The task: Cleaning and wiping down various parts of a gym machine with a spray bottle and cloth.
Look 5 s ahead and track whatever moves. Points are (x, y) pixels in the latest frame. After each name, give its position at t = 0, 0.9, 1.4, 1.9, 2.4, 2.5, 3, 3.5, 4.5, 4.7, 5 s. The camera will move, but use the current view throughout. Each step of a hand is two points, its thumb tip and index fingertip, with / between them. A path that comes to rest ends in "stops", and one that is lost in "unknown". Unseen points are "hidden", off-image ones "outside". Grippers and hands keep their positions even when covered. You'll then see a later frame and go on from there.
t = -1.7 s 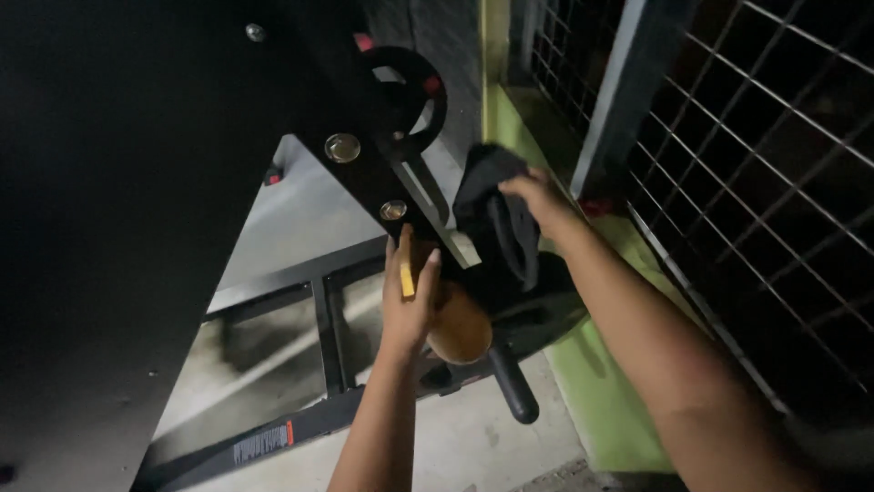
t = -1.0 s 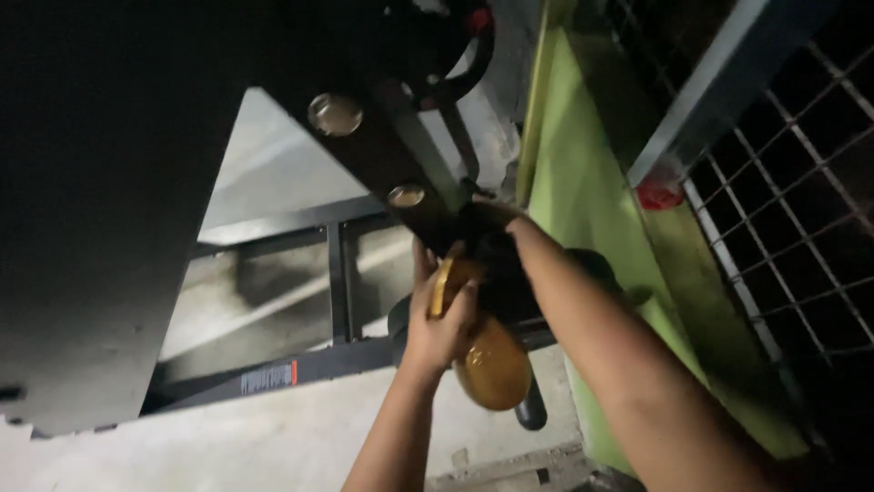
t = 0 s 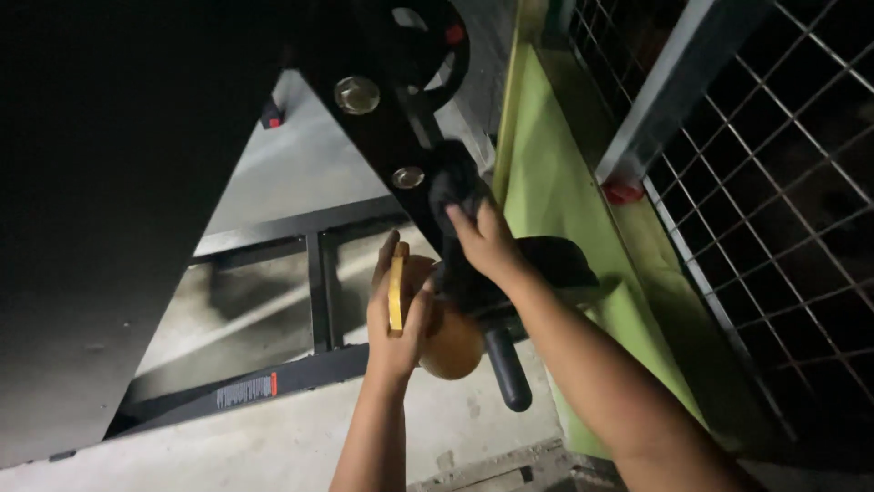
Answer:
orange spray bottle: (434, 325) (431, 388) (367, 414) (329, 418) (325, 418) (327, 415) (287, 433) (269, 439) (249, 463) (281, 454) (327, 452)
dark gray cloth: (455, 191) (543, 249) (441, 287) (418, 280) (504, 257) (448, 293) (405, 254) (456, 183) (477, 253) (428, 293) (426, 299)
left hand: (427, 287)/(426, 264) (457, 341)/(449, 321) (377, 363)/(368, 333) (337, 368)/(330, 343) (330, 366)/(322, 346) (331, 364)/(318, 346) (289, 379)/(277, 354) (274, 384)/(267, 360) (268, 421)/(257, 390) (299, 411)/(289, 380) (352, 407)/(342, 384)
right hand: (450, 207)/(451, 183) (537, 256)/(554, 235) (396, 332)/(399, 308) (438, 292)/(427, 289) (451, 295)/(453, 284) (417, 306)/(422, 297) (383, 289)/(377, 268) (416, 200)/(422, 174) (417, 256)/(415, 252) (391, 325)/(398, 324) (432, 331)/(428, 314)

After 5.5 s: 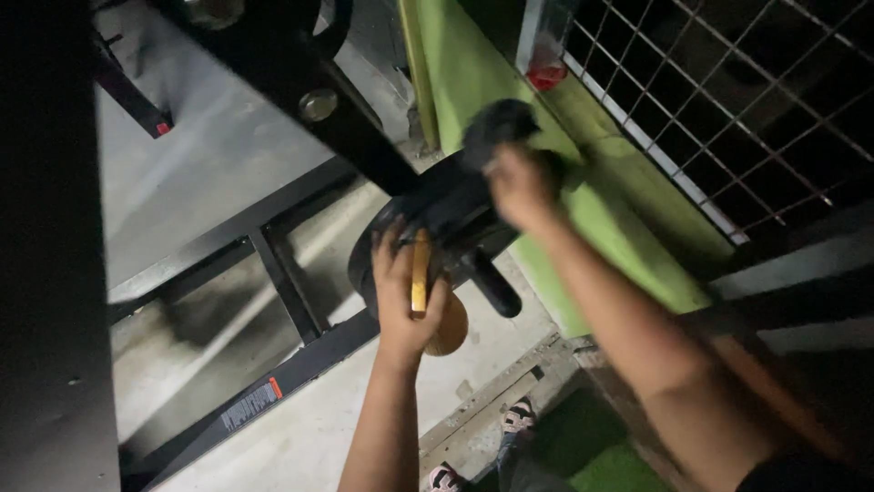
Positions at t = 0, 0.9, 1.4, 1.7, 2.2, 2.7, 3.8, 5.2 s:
orange spray bottle: (437, 309) (446, 280) (450, 282) (454, 280) (451, 295) (450, 297) (353, 382) (351, 402)
dark gray cloth: (497, 134) (490, 143) (557, 190) (526, 223) (542, 217) (487, 217) (439, 210) (398, 312)
left hand: (442, 281)/(422, 240) (442, 266)/(434, 226) (448, 258)/(436, 227) (453, 262)/(446, 232) (454, 276)/(445, 232) (452, 268)/(444, 239) (354, 349)/(339, 321) (354, 379)/(338, 348)
right hand: (493, 169)/(498, 151) (484, 184)/(496, 184) (542, 202)/(564, 191) (501, 216)/(509, 211) (534, 222)/(558, 223) (475, 249)/(488, 217) (422, 252)/(430, 237) (433, 335)/(414, 316)

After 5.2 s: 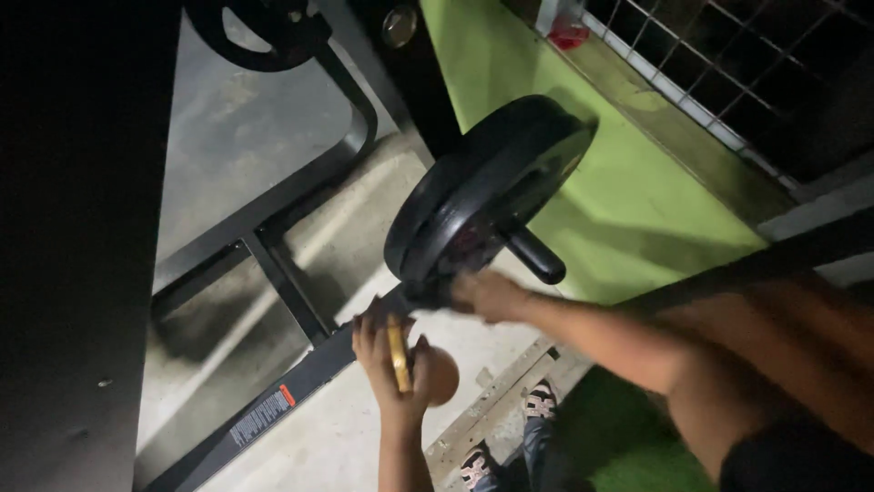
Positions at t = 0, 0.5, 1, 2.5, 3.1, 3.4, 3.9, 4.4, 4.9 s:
orange spray bottle: (425, 369) (483, 301) (479, 307) (434, 344) (443, 342) (473, 326) (498, 316) (499, 310) (500, 307)
dark gray cloth: (437, 290) (498, 235) (500, 243) (465, 283) (469, 282) (537, 265) (542, 252) (533, 250) (531, 246)
left hand: (423, 347)/(405, 316) (495, 285)/(473, 243) (489, 292)/(475, 256) (448, 332)/(438, 304) (453, 331)/(441, 303) (484, 310)/(462, 288) (513, 284)/(506, 271) (509, 297)/(498, 266) (512, 295)/(501, 265)
right hand: (475, 309)/(453, 292) (489, 223)/(489, 208) (506, 245)/(495, 223) (460, 293)/(464, 278) (474, 297)/(477, 286) (541, 291)/(555, 278) (547, 246)/(551, 239) (502, 253)/(504, 239) (526, 277)/(545, 242)

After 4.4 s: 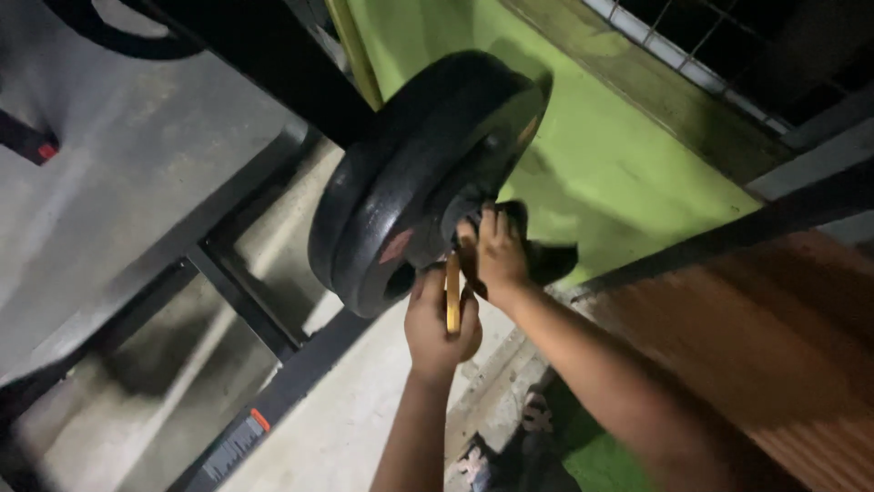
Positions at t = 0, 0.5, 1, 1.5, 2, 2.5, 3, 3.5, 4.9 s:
orange spray bottle: (459, 314) (458, 313) (451, 328) (457, 331) (463, 322) (473, 308) (480, 311) (491, 305) (473, 308)
dark gray cloth: (498, 232) (495, 227) (498, 231) (501, 229) (511, 244) (509, 266) (506, 232) (512, 249) (496, 201)
left hand: (470, 297)/(452, 260) (472, 296)/(454, 261) (464, 312)/(445, 280) (471, 313)/(452, 280) (472, 307)/(455, 272) (481, 298)/(465, 266) (482, 299)/(472, 274) (495, 296)/(483, 265) (481, 300)/(469, 276)
right hand: (462, 240)/(464, 223) (493, 265)/(511, 221) (477, 235)/(486, 213) (474, 237)/(475, 217) (504, 254)/(524, 233) (488, 226)/(502, 205) (500, 253)/(509, 220) (513, 244)/(507, 219) (505, 207)/(498, 200)

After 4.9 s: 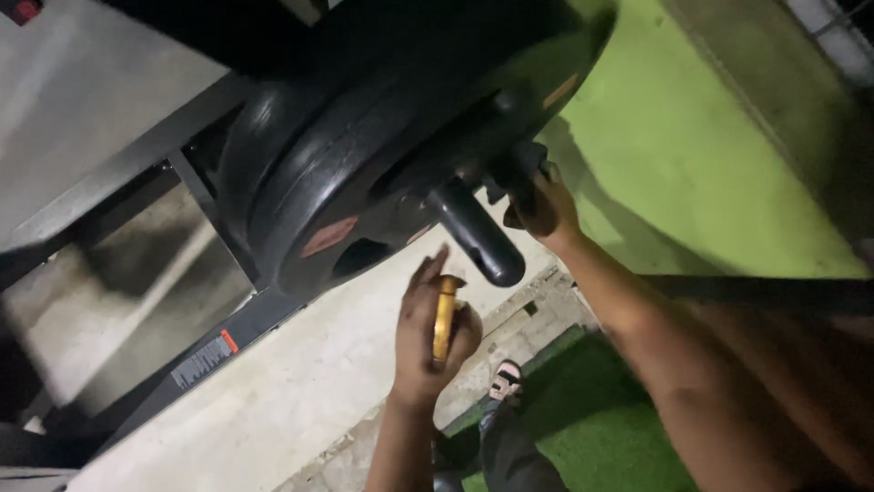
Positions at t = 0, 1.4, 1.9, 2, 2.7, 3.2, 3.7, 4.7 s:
orange spray bottle: (452, 325) (344, 404) (307, 430) (302, 425) outside outside hidden hidden
dark gray cloth: (518, 175) (399, 281) (396, 132) (387, 133) (361, 195) (433, 129) hidden hidden
left hand: (464, 316)/(456, 285) (349, 395)/(339, 358) (312, 414)/(292, 376) (308, 411)/(288, 374) (256, 468)/(212, 424) outside unknown
right hand: (527, 185)/(520, 174) (393, 285)/(407, 255) (320, 194)/(317, 151) (317, 207)/(311, 165) (357, 212)/(368, 201) (449, 181)/(417, 155) unknown

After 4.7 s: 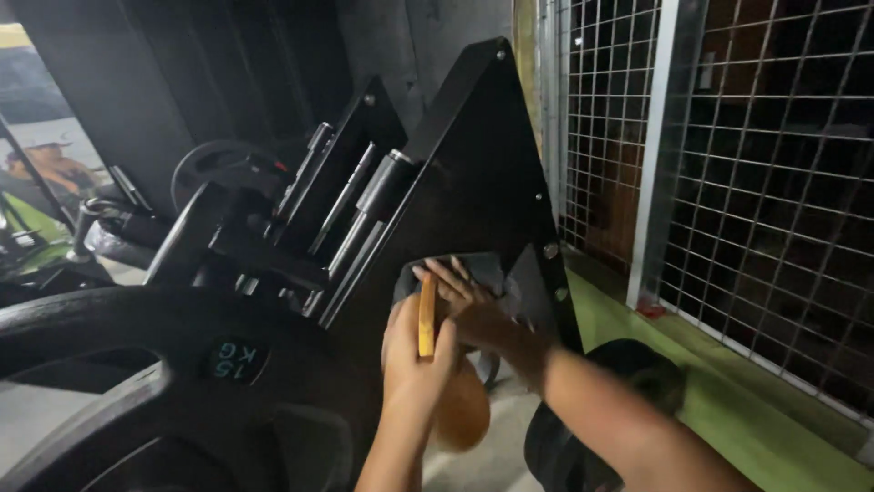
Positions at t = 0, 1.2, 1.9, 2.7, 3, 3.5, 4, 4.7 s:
orange spray bottle: (449, 383) (409, 354) (403, 361) hidden hidden (403, 360) (415, 355) (439, 357)
dark gray cloth: (457, 284) (459, 251) (488, 125) (453, 193) (472, 110) (465, 149) (447, 288) (429, 279)
left hand: (450, 319)/(429, 294) (407, 311)/(383, 291) (395, 319)/(381, 300) unknown
right hand: (447, 304)/(442, 262) (457, 264)/(439, 234) (436, 110)/(444, 78) (419, 159)/(413, 129) (438, 76)/(438, 71) (430, 103)/(431, 81) (421, 327)/(407, 300) (407, 295)/(389, 259)

